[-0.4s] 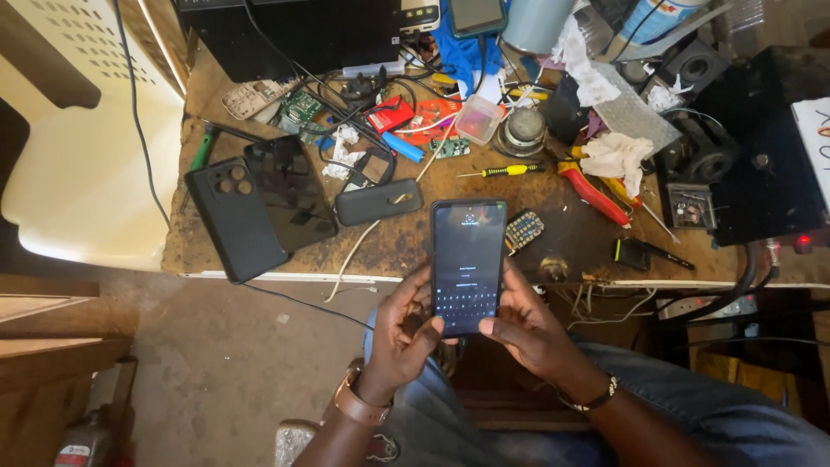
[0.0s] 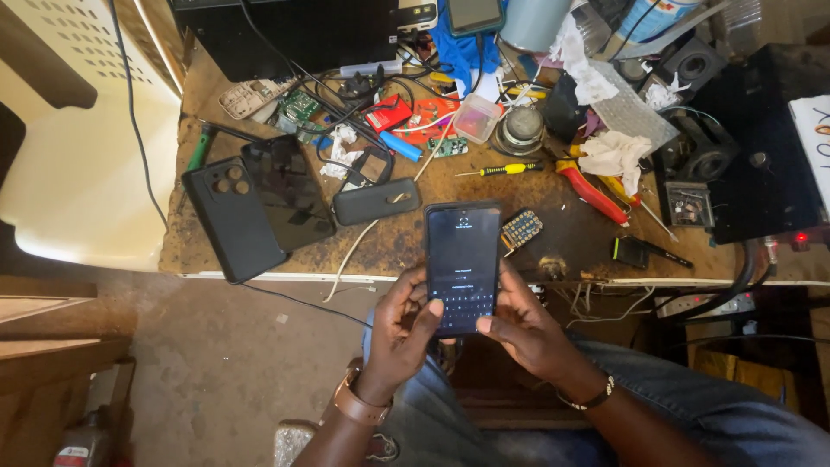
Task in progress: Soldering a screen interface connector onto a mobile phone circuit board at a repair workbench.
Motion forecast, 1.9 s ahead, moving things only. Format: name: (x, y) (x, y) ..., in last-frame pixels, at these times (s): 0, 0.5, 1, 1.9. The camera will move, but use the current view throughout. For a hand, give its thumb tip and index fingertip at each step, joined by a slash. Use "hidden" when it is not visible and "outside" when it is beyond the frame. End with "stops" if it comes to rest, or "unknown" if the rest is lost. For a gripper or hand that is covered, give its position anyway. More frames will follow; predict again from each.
left hand: (439, 306)/(443, 268) (436, 325)/(443, 268) (433, 323)/(442, 261) (444, 323)/(431, 245)
right hand: (479, 316)/(475, 250) (484, 300)/(473, 251) (477, 326)/(474, 246) (489, 323)/(480, 234)

